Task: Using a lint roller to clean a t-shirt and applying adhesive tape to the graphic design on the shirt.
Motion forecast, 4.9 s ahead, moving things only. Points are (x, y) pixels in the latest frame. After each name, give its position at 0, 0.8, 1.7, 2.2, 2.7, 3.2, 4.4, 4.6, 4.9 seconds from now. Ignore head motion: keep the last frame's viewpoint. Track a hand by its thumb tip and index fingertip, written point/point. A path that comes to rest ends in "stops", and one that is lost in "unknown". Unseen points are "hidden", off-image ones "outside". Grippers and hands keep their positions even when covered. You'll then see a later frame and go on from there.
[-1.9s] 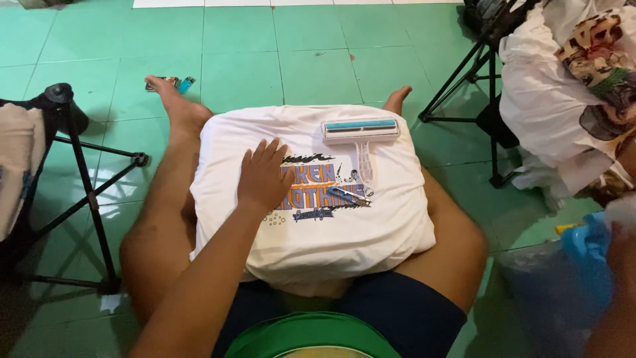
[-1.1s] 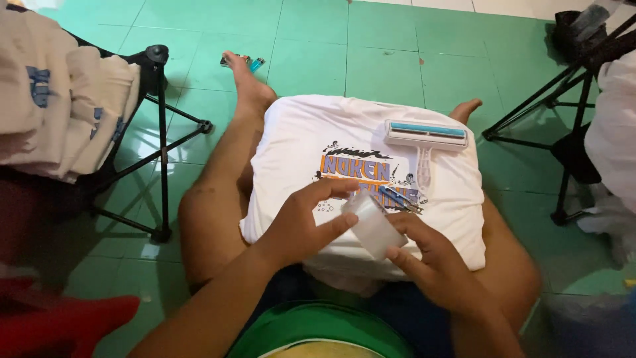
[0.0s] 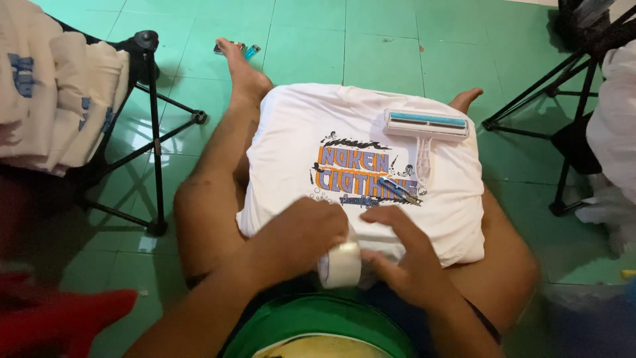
roll of clear tape: (340, 263) (348, 227) (360, 208) (347, 211) (354, 212) (353, 195) (351, 190) (352, 192) (356, 196)
blue thread snips: (399, 191) (399, 191) (399, 191) (399, 191) (399, 191) hidden (426, 178) (417, 185) (413, 203)
left hand: (343, 238)/(339, 239) (358, 233)/(341, 213) (365, 235)/(354, 220) (350, 181)/(338, 162) (372, 164)/(374, 159) (367, 163)/(372, 163) (364, 148)/(367, 147) (369, 154)/(371, 153) (373, 163)/(376, 165)
right hand: (362, 250)/(365, 219) (366, 222)/(370, 226) (405, 146)/(404, 150) (390, 137)/(391, 136) (390, 132)/(385, 129) (386, 183)/(388, 164) (428, 198)/(430, 187) (421, 201)/(414, 192) (399, 213)/(404, 195)

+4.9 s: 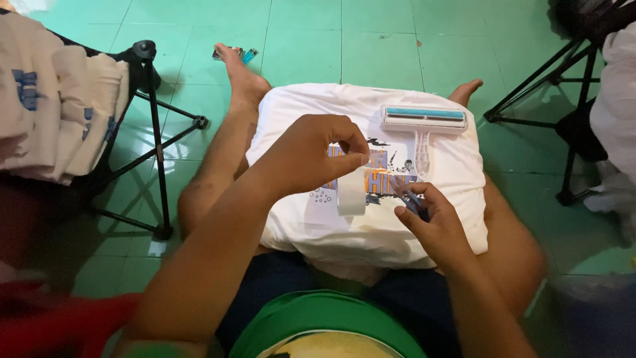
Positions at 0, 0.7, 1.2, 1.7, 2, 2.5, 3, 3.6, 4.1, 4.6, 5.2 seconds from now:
blue thread snips: (408, 197) (411, 195) (407, 194) (394, 193) (382, 189) (375, 188) (376, 188) (387, 191) (395, 190) (380, 189) hidden
small piece of clear tape: hidden hidden hidden hidden hidden hidden hidden (369, 159) (334, 173) (338, 201) (305, 191)
left hand: (361, 158)/(364, 159) (360, 159)/(363, 160) (362, 159)/(364, 160) (365, 160)/(365, 158) (364, 160)/(366, 160) (363, 161)/(367, 161) (362, 162)/(366, 162) (360, 149)/(364, 145) (329, 172)/(330, 167) (335, 207)/(335, 202) (295, 195)/(298, 193)
right hand: (395, 208)/(399, 189) (404, 198)/(399, 183) (400, 201)/(401, 192) (388, 201)/(393, 195) (385, 197)/(387, 192) (379, 196)/(389, 197) (383, 192)/(387, 198) (387, 197)/(389, 196) (389, 192)/(392, 189) (374, 184)/(370, 167) (354, 221)/(351, 174)

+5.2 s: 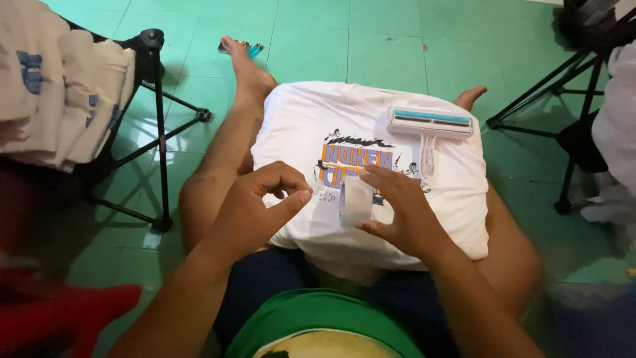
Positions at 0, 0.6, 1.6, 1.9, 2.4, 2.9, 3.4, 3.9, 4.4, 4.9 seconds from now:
small piece of clear tape: (315, 190) (313, 195) (371, 235) (369, 238) (365, 239) (366, 239) (367, 241) (369, 246) stops
left hand: (306, 194)/(308, 192) (305, 200)/(307, 198) (369, 235)/(368, 228) (366, 239)/(365, 236) (363, 238)/(361, 234) (363, 240)/(362, 237) (365, 241)/(364, 241) (367, 249)/(367, 245) stops
right hand: (360, 222)/(359, 174) (362, 202)/(362, 185) (366, 176)/(366, 178) (366, 175)/(365, 176) (372, 166)/(374, 161) (376, 172)/(371, 168) (376, 174)/(373, 166) (387, 172)/(374, 162) (399, 161)/(386, 163) (381, 181)/(378, 172)

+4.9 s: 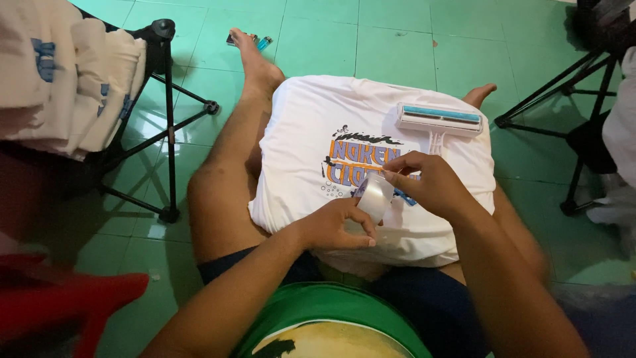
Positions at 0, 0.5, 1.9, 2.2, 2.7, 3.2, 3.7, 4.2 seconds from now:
right hand: (390, 177)/(387, 169) (389, 181)/(385, 178) (386, 182)/(383, 179) (387, 178)/(383, 178) (388, 176)/(383, 164) (397, 161)/(391, 152) (384, 172)/(384, 175) (382, 180)/(379, 177)

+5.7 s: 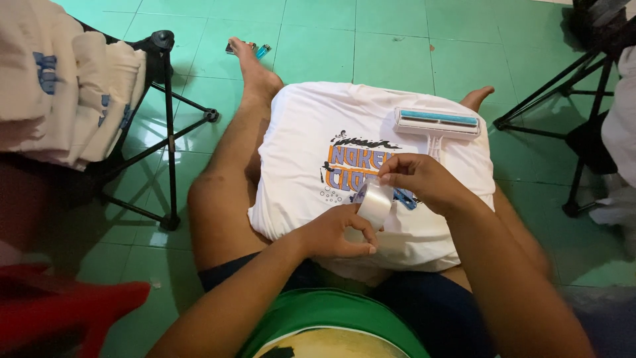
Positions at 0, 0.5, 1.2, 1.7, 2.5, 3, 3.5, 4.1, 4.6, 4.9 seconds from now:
roll of clear tape: (374, 203) (373, 201) (373, 203) (527, 189) hidden hidden hidden hidden hidden hidden
blue thread snips: (403, 199) (403, 199) (403, 199) (403, 199) (403, 199) (432, 196) (505, 188) (507, 181) (499, 177) (493, 177)
small piece of clear tape: (378, 251) (377, 248) (380, 248) (417, 285) (371, 215) (372, 220) (378, 223) (373, 226) (371, 230) (369, 230)
left hand: (375, 250)/(375, 247) (375, 248)/(375, 244) (378, 248)/(380, 243) (404, 277)/(403, 276) (369, 216)/(367, 212) (365, 220)/(365, 220) (368, 224)/(369, 225) (364, 226)/(365, 226) (363, 231)/(363, 230) (362, 230)/(363, 229)
right hand: (383, 183)/(381, 178) (375, 181)/(378, 176) (394, 173)/(390, 204) (554, 205)/(542, 191) (433, 207)/(437, 193) (430, 195)/(430, 192) (511, 182)/(491, 174) (510, 178)/(491, 168) (509, 177)/(481, 172) (500, 179)/(476, 175)

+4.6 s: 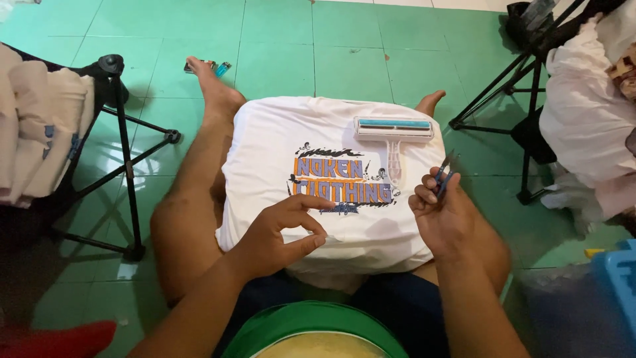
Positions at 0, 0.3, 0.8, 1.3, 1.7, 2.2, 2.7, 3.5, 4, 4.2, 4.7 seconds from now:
blue thread snips: (443, 176) (437, 176) (436, 177) (434, 175) (423, 171) (426, 181) (423, 183) (424, 184) hidden hidden hidden
small piece of clear tape: (330, 239) (328, 239) (327, 240) (327, 239) (326, 239) (326, 240) (326, 240) (326, 239) (331, 236) (337, 234) (336, 226)
left hand: (322, 240)/(323, 239) (321, 240)/(323, 239) (321, 240)/(321, 239) (320, 240)/(321, 239) (321, 240)/(321, 239) (321, 241)/(321, 240) (320, 241)/(320, 240) (320, 239)/(320, 238) (326, 236)/(326, 236) (330, 234)/(332, 235) (328, 229)/(327, 230)
right hand: (457, 174)/(434, 171) (450, 177)/(429, 175) (447, 177)/(428, 176) (445, 177)/(427, 175) (427, 180)/(425, 175) (422, 182)/(431, 177) stops

